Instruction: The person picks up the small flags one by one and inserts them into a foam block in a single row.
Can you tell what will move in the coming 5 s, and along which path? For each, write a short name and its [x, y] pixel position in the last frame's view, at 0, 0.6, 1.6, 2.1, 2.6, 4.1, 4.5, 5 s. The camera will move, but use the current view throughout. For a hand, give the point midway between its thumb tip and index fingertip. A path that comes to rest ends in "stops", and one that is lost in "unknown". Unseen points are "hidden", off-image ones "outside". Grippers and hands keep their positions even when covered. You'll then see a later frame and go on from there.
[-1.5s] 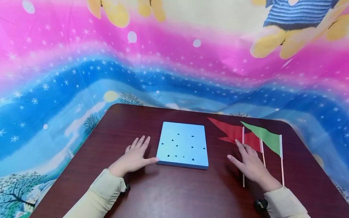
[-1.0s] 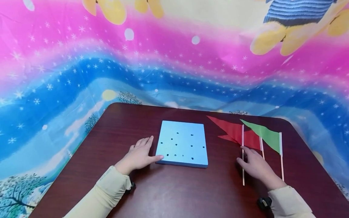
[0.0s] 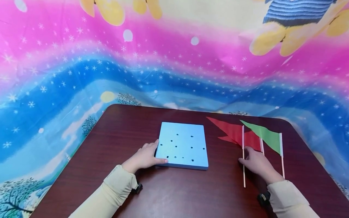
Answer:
red pennant flag on a stick: [235, 131] [234, 131] [234, 126] [232, 124] [243, 110] [223, 99] [212, 97] [202, 97]
right hand: [245, 155] [246, 154] [249, 157] [245, 156] [243, 144] [213, 129] [204, 126] [192, 123]

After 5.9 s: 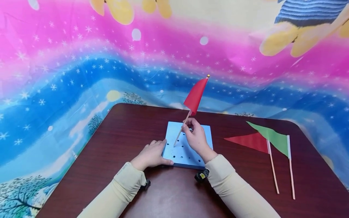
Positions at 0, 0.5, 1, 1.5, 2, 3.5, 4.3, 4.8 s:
red pennant flag on a stick: [194, 100] [187, 102] [176, 106] [170, 110] [174, 110] [189, 107] stops
right hand: [185, 124] [178, 124] [173, 128] [170, 131] [174, 132] [204, 135] [224, 136] [246, 141]

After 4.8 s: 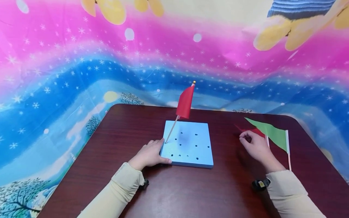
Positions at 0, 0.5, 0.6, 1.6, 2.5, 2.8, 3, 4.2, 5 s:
red pennant flag on a stick: [257, 133] [257, 133] [257, 133] [261, 138] [255, 138] [254, 135] [256, 132] [260, 108] [242, 101]
right hand: [243, 138] [259, 144] [263, 146] [270, 157] [278, 161] [277, 160] [275, 155] [256, 133] [237, 126]

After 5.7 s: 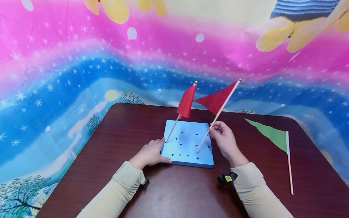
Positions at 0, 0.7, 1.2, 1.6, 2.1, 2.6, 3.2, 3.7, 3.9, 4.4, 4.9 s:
red pennant flag on a stick: [218, 101] [204, 97] [201, 96] [197, 96] [195, 96] [198, 98] [201, 100] stops
right hand: [212, 127] [196, 124] [192, 124] [189, 126] [187, 128] [188, 130] [193, 130] [202, 132] [207, 132] [218, 133] [232, 133]

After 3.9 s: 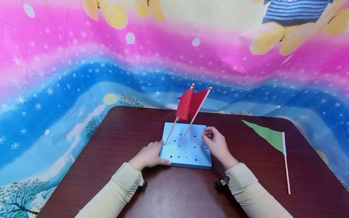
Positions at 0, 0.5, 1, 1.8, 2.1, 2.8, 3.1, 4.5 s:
right hand: [205, 133] [215, 134] [229, 134] [255, 140] [264, 146] [283, 151] [286, 156] unknown

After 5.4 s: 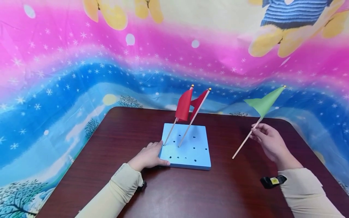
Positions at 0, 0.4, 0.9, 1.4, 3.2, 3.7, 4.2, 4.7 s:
green pennant flag on a stick: [264, 105] [246, 104] [235, 100] [227, 101] [207, 107] [205, 112] stops
right hand: [254, 128] [237, 128] [227, 127] [218, 124] [204, 128] [203, 131] [209, 131] [217, 134]

